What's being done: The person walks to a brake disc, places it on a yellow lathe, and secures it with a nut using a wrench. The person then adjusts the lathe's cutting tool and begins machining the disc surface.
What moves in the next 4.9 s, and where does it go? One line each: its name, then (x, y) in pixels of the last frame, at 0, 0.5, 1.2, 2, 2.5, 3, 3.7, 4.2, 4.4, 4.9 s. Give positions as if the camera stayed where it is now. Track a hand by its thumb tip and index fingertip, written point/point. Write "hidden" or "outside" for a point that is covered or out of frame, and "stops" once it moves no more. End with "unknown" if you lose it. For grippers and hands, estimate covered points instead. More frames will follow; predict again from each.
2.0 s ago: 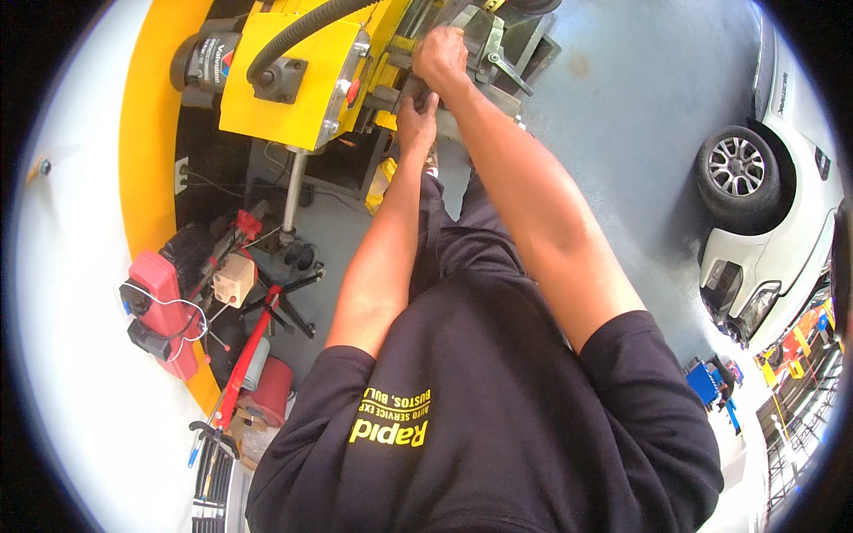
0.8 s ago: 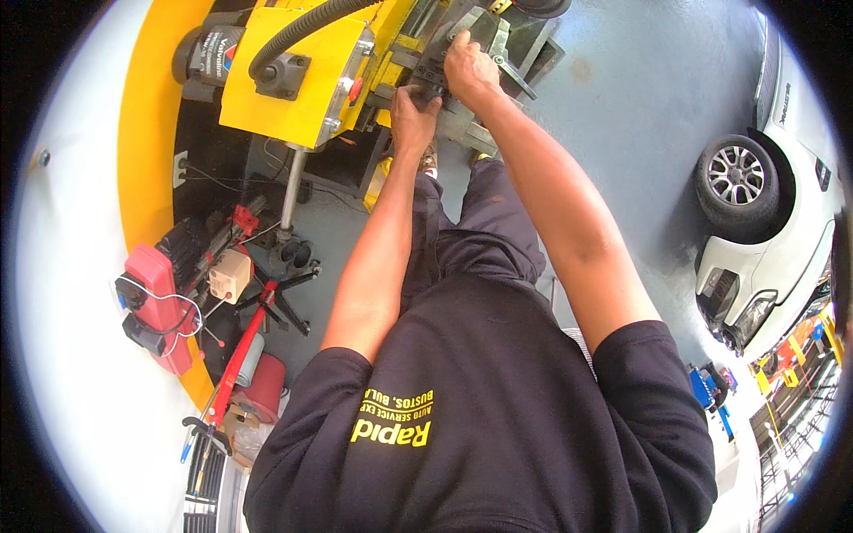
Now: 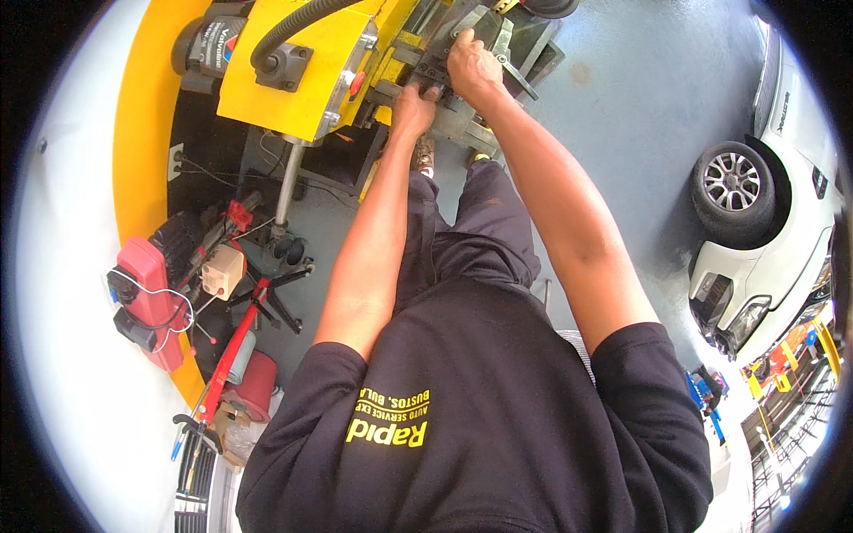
small black crank handle: hidden hidden hidden hidden hidden hidden (526, 131) (667, 157) (669, 78) outside
black tool adjustment knob: (428, 88) (425, 90) (428, 90) (428, 90) (438, 90) (428, 91) (421, 102) (412, 115) (412, 123) (419, 117)
left hand: (442, 96)/(422, 85) (445, 91)/(417, 82) (339, 120)/(300, 130) (390, 123)/(371, 125) (451, 96)/(426, 86) (443, 94)/(419, 85) (434, 95)/(416, 97) (413, 103)/(401, 109) (413, 114)/(397, 119) (421, 108)/(405, 113)
right hand: (456, 61)/(468, 45) (453, 57)/(464, 44) (452, 61)/(463, 36) (447, 57)/(458, 47) (464, 57)/(474, 47) (454, 57)/(464, 47) (523, 120)/(523, 100) (661, 157)/(663, 157) (665, 81)/(665, 80) outside

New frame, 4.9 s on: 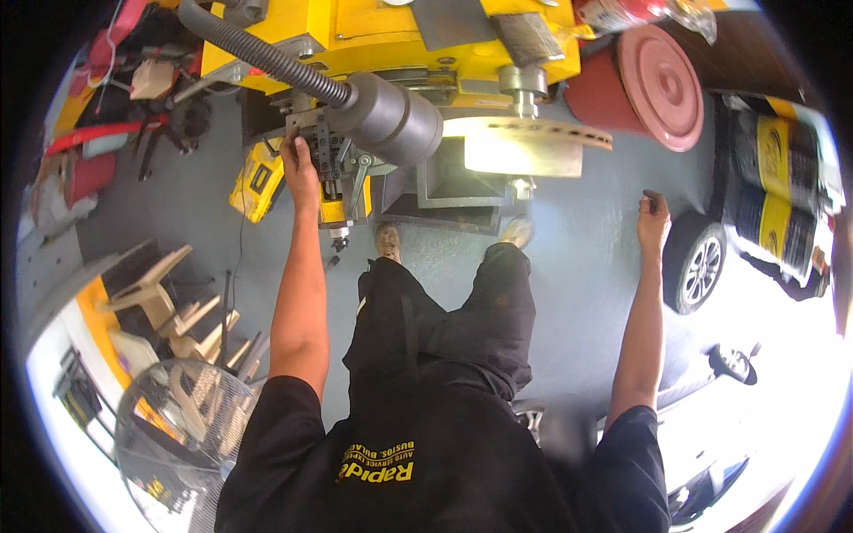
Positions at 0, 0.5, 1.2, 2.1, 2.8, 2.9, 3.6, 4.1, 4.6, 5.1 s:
small black crank handle: (652, 201) (559, 100) (567, 102) (566, 104) hidden hidden (568, 104) (567, 97) (570, 80) (561, 83)
left hand: (298, 138)/(297, 131) (285, 149)/(280, 142) (291, 146)/(287, 144) (290, 142)/(284, 141) (300, 143)/(292, 144) (298, 139)/(289, 139) (299, 149)/(286, 151) (301, 154)/(286, 159) (310, 139)/(291, 147) (308, 138)/(287, 149)
right hand: (645, 197)/(646, 193) (552, 101)/(549, 80) (564, 110)/(565, 101) (562, 111)/(564, 101) (568, 69)/(568, 60) (561, 67)/(563, 58) (559, 109)/(560, 98) (562, 97)/(565, 83) (568, 87)/(572, 74) (562, 87)/(564, 74)

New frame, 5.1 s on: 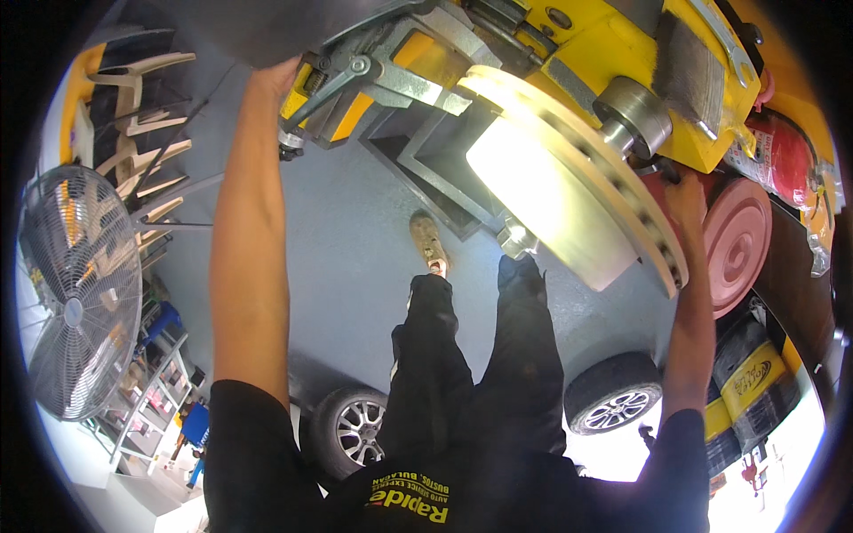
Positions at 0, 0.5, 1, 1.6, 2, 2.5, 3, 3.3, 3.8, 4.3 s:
paint brush with yellow handle: (696, 83) (696, 83) (696, 83) (696, 83) (696, 83) (628, 355) (477, 175) (470, 168) (599, 54) (595, 56)
small black crank handle: (665, 171) hidden hidden (652, 189) (693, 170) hidden hidden hidden hidden hidden
black tool adjustment knob: hidden hidden hidden hidden hidden (347, 1) outside (354, 0) (361, 3) (366, 5)
left hand: outside outside outside outside outside outside outside outside outside (366, 1)/outside
right hand: (664, 175)/(676, 166) (682, 168)/(691, 164) (686, 165)/(695, 160) (659, 195)/(673, 190) unknown

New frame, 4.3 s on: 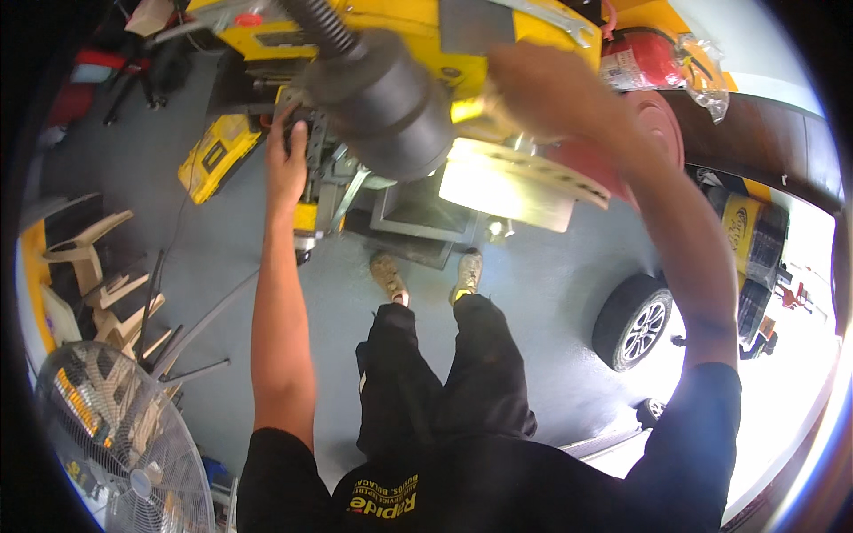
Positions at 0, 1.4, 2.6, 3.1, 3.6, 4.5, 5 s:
paint brush with yellow handle: (473, 108) hidden hidden hidden hidden (502, 18) (502, 18)
black tool adjustment knob: (293, 131) (279, 147) (283, 142) (294, 155) (287, 145) (286, 148) (279, 148)
left hand: (296, 128)/(289, 113) (284, 138)/(290, 138) (285, 136)/(290, 146) (297, 158)/(300, 155) (289, 142)/(293, 146) (291, 138)/(293, 149) (285, 126)/(291, 147)
right hand: (507, 100)/(505, 93) (342, 185)/(374, 173) (345, 197)/(376, 177) (346, 210)/(382, 190) (340, 190)/(368, 186) (337, 186)/(367, 185) (337, 186)/(365, 179)

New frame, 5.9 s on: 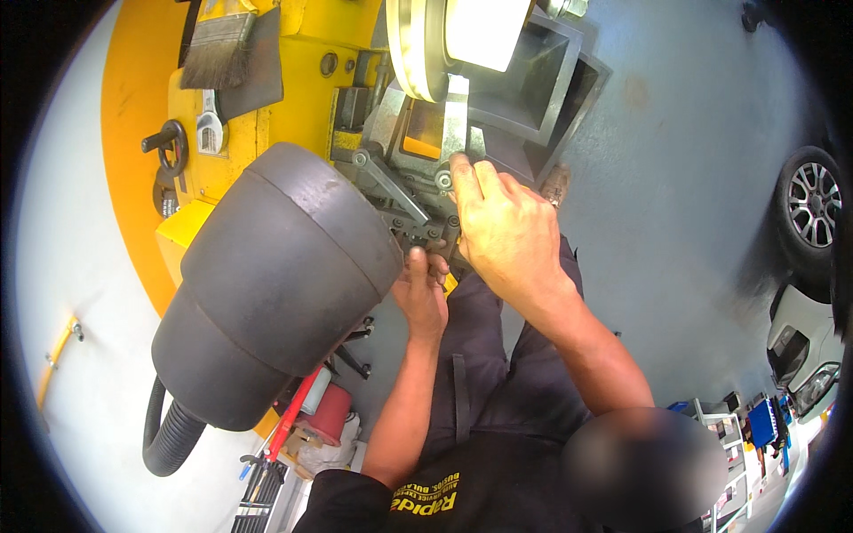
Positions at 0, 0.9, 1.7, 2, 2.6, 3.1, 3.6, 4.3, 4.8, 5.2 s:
right hand: (465, 200)/(463, 164) (470, 218)/(471, 166) (466, 216)/(470, 168) (466, 214)/(471, 167) (467, 205)/(464, 167) stops

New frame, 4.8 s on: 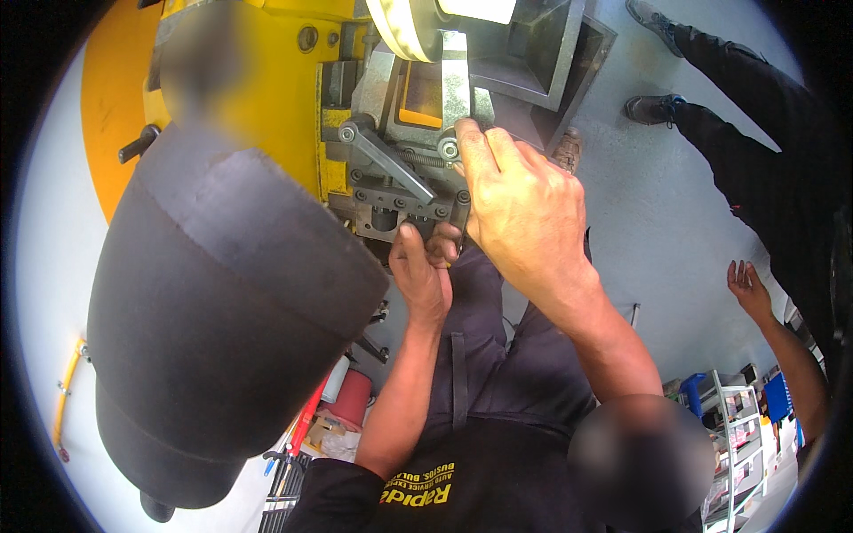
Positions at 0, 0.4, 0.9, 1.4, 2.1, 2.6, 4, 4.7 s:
left hand: (402, 227)/(427, 213) (418, 227)/(420, 211) (408, 226)/(427, 213) (408, 225)/(430, 216) (406, 223)/(438, 221) (404, 223)/(438, 223) (407, 219)/(437, 222) (399, 219)/(433, 234)

